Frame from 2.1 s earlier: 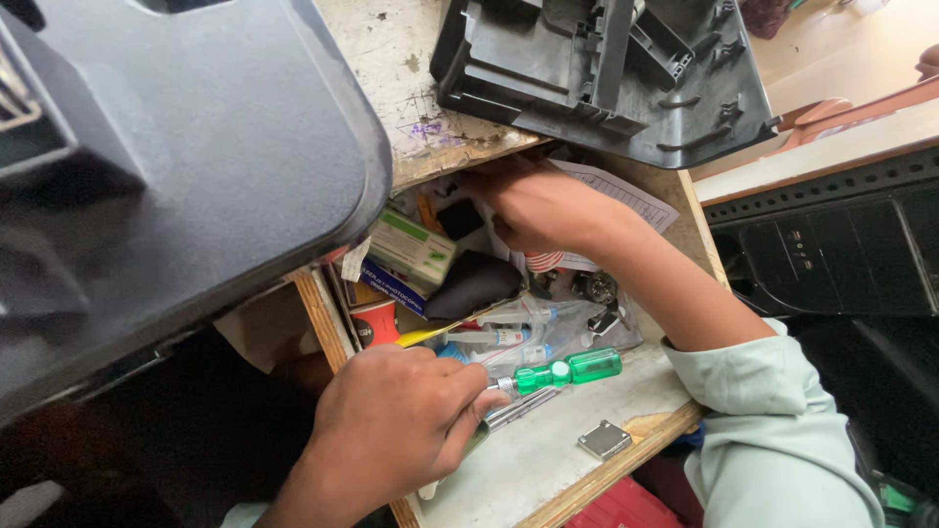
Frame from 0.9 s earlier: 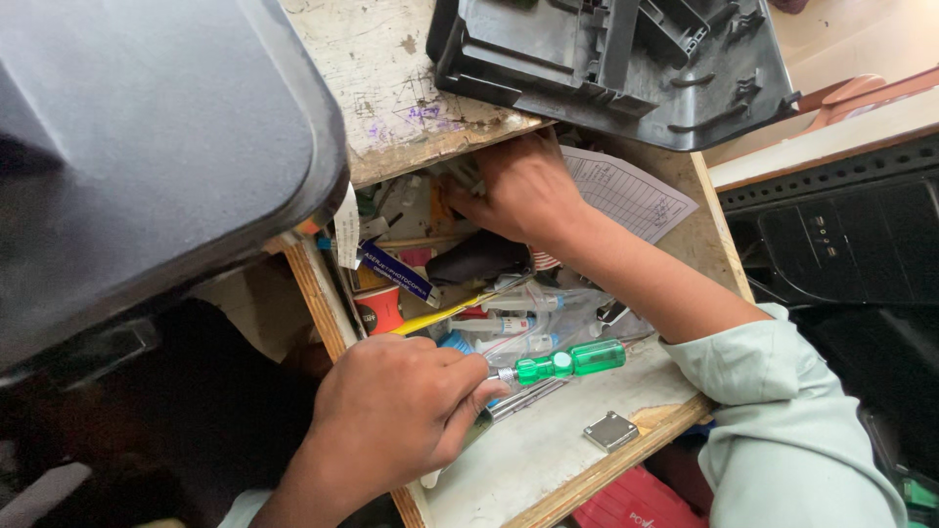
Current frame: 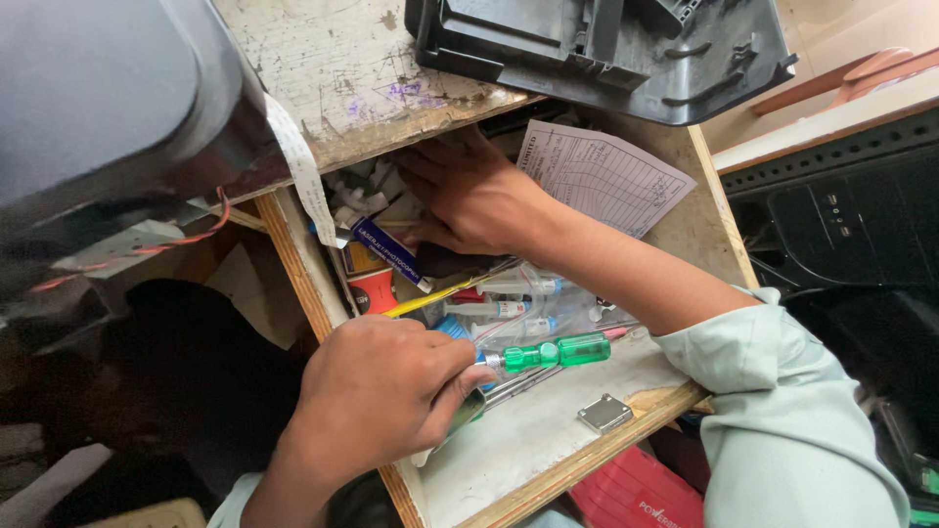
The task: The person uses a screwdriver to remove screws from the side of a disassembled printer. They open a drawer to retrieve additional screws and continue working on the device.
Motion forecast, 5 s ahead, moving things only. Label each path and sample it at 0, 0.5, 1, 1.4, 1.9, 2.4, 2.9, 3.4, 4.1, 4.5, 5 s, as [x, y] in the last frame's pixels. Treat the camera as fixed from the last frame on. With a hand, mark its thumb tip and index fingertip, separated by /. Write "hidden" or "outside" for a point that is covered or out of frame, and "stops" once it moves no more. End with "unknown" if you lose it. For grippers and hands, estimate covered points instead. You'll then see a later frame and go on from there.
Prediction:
green-handled screwdriver: [522, 356] [534, 409] [537, 434] [540, 433] [535, 430] [535, 426] [534, 427] [532, 416] [543, 410] [542, 405] [542, 397]
black cloth: [452, 261] hidden hidden hidden [567, 199] [486, 247] stops
dark blue tube: [387, 251] [401, 155] [384, 217] stops
left hand: [487, 378]/[446, 381] [489, 420]/[458, 406] [490, 442]/[453, 419] [490, 437]/[456, 417] [485, 433]/[448, 417] [490, 435]/[451, 427] [491, 435]/[449, 431] [491, 429]/[448, 423] [503, 424]/[463, 421] [500, 416]/[455, 415] [502, 409]/[454, 412]
right hand: [407, 241]/[403, 172] [429, 236]/[404, 179] [447, 245]/[406, 221] [448, 194]/[440, 155] [555, 173]/[526, 162] [503, 207]/[476, 179] [472, 243]/[444, 152] [462, 308]/[469, 303] [433, 153]/[405, 124] [399, 96]/[389, 69] [414, 110]/[396, 85]

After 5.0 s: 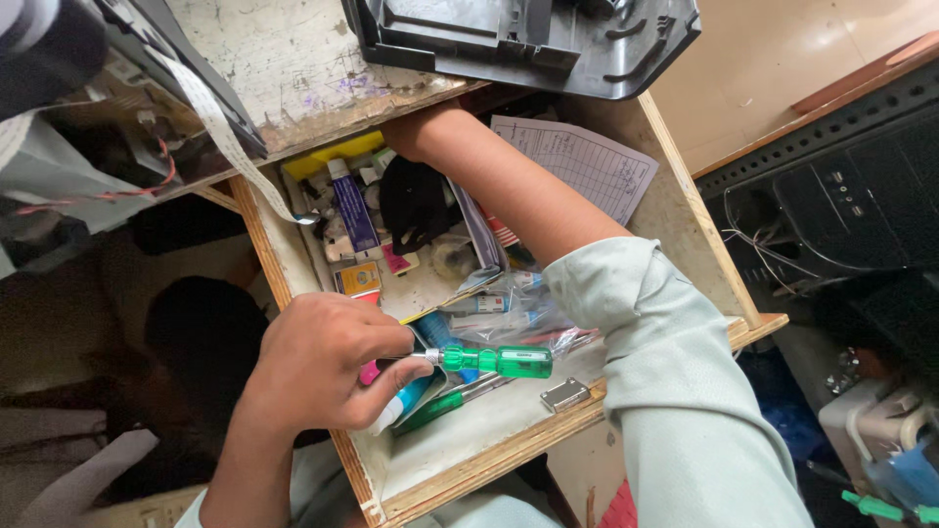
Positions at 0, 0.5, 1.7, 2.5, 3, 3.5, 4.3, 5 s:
green-handled screwdriver: [464, 358] [465, 360] [457, 370] [450, 375] [449, 386] [465, 397] [450, 388] [442, 392]
left hand: [422, 366]/[378, 369] [426, 367]/[389, 370] [416, 384]/[388, 380] [408, 388]/[373, 386] [409, 395]/[374, 391] [423, 405]/[385, 402] [410, 398]/[375, 394] [400, 403]/[370, 398]
right hand: [388, 114]/[373, 93] [388, 113]/[374, 92] [361, 234]/[336, 202] [344, 127]/[342, 115] [321, 127]/[320, 114] [302, 119]/[302, 106] [329, 121]/[330, 108] [328, 120]/[331, 105]

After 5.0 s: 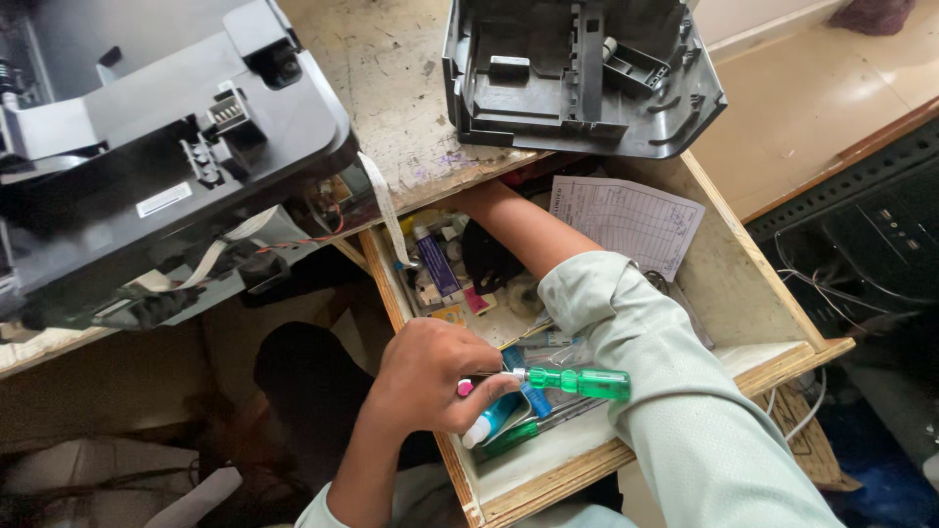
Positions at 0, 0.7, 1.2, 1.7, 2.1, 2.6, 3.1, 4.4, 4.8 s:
green-handled screwdriver: [546, 377] [545, 382] [532, 359] outside [548, 466] [423, 264] [450, 314] [456, 382] [467, 403]
wooden drawer: [572, 326] [572, 326] [572, 326] [563, 322] [565, 282] [557, 261] [549, 257] [503, 230] [503, 230]
left hand: [514, 384]/[486, 384] [513, 387]/[482, 387] [502, 371]/[475, 369] outside [517, 484]/[500, 470] [417, 303]/[416, 295] [430, 353]/[447, 355] [432, 375]/[444, 352] [442, 391]/[447, 371]
right hand: [423, 182]/[424, 171] [419, 180]/[421, 170] [423, 201]/[423, 191] [578, 399]/[585, 385] [590, 304]/[598, 304] [567, 242]/[567, 247] [559, 225]/[557, 228] [460, 353]/[457, 363] [477, 421]/[469, 377]

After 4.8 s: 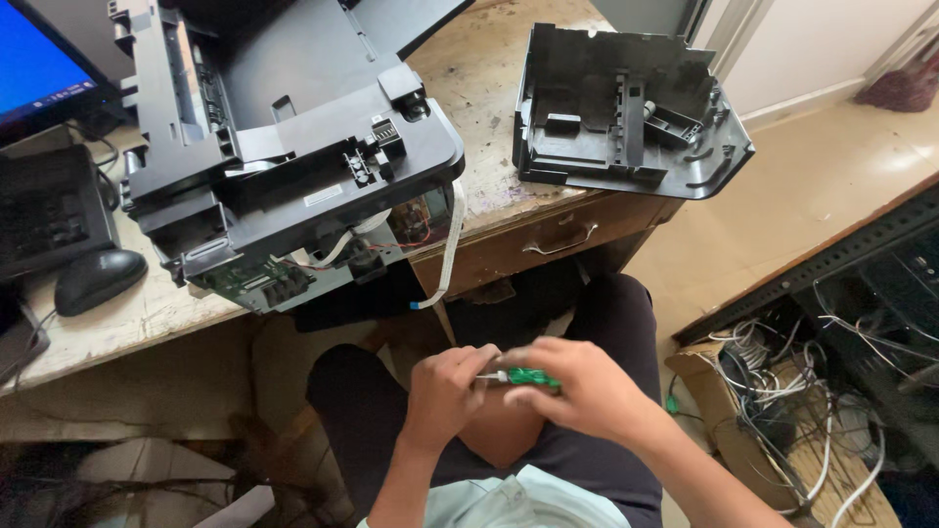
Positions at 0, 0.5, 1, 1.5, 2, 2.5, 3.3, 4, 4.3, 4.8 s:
green-handled screwdriver: [511, 377] [505, 366] [506, 369] [507, 361] [467, 335] [451, 309] [446, 299] [456, 295] [452, 299] [461, 291]
left hand: [488, 369]/[494, 349] [435, 334]/[432, 325] [427, 339]/[436, 331] [435, 329]/[442, 324] [418, 284]/[436, 273] [427, 275]/[446, 267] [424, 272]/[440, 265] [431, 262]/[443, 265] [428, 265]/[436, 264] [434, 262]/[439, 256]
right hand: [520, 391]/[513, 354] [516, 387]/[502, 358] [516, 384]/[501, 356] [518, 380]/[503, 348] [479, 359]/[468, 338] [459, 323]/[446, 308] [454, 309]/[442, 296] [461, 326]/[461, 311] [476, 311]/[459, 311] [472, 312]/[517, 269]

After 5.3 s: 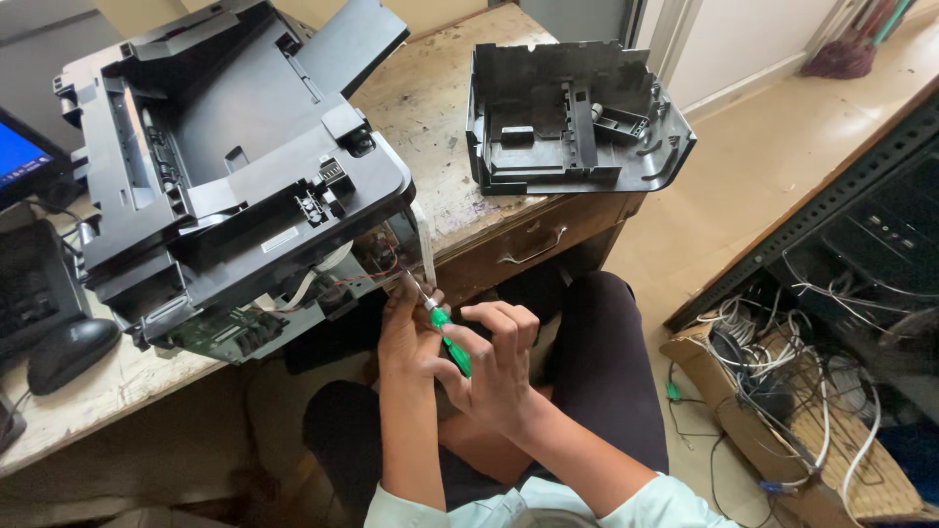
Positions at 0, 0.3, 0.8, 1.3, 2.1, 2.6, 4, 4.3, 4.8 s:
green-handled screwdriver: [436, 312] [439, 313] [435, 315] [433, 311] [434, 308] [438, 306] [432, 332] [450, 363] [472, 386]
left hand: [409, 279]/[418, 279] [411, 282]/[418, 276] [399, 281]/[419, 277] [410, 286]/[415, 287] [416, 296]/[425, 284] [329, 338]/[340, 333] [215, 350]/[229, 331] [225, 357]/[233, 329] [242, 355]/[248, 335]
right hand: [424, 362]/[450, 322] [423, 370]/[446, 323] [408, 387]/[431, 337] [415, 373]/[438, 326] [442, 324]/[449, 303] [436, 316]/[441, 296] [427, 364]/[429, 341] [459, 379]/[461, 377] [472, 394]/[479, 393]

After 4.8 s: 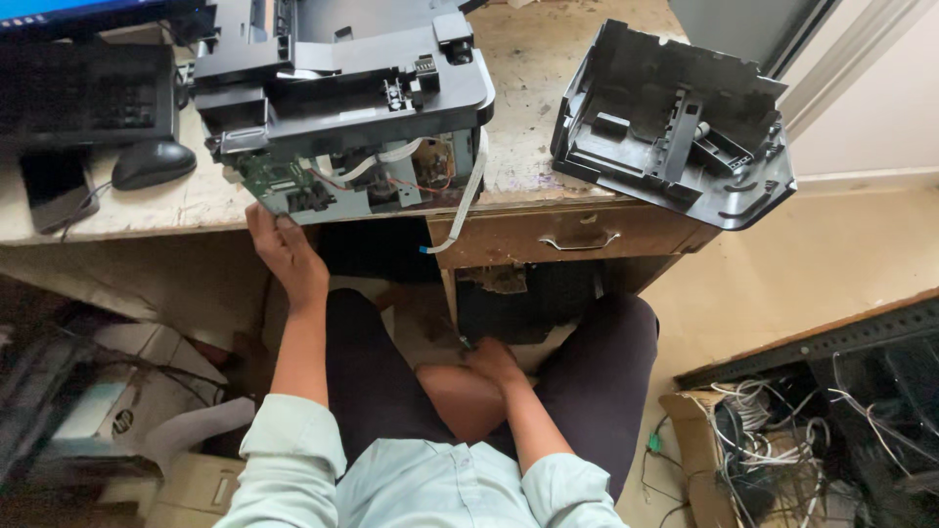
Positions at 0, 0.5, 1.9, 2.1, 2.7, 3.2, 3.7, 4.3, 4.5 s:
green-handled screwdriver: [465, 346] [458, 356] [455, 354] [454, 353] [446, 352] [465, 335] [489, 350] [477, 306] [570, 267]
left hand: [282, 214]/[292, 204] [301, 224]/[287, 196] [324, 223]/[286, 196] [323, 221]/[286, 194] [259, 241]/[247, 228] [424, 320]/[638, 323] [688, 388]/[807, 380] [435, 304]/[541, 297] [492, 292]/[501, 278]
right hand: [462, 352]/[469, 355] [451, 363]/[455, 361] [439, 364]/[446, 350] [440, 361]/[449, 350] [470, 368]/[475, 362] [486, 373]/[491, 366] [473, 365]/[479, 360] [513, 334]/[524, 328] [565, 273]/[581, 267]

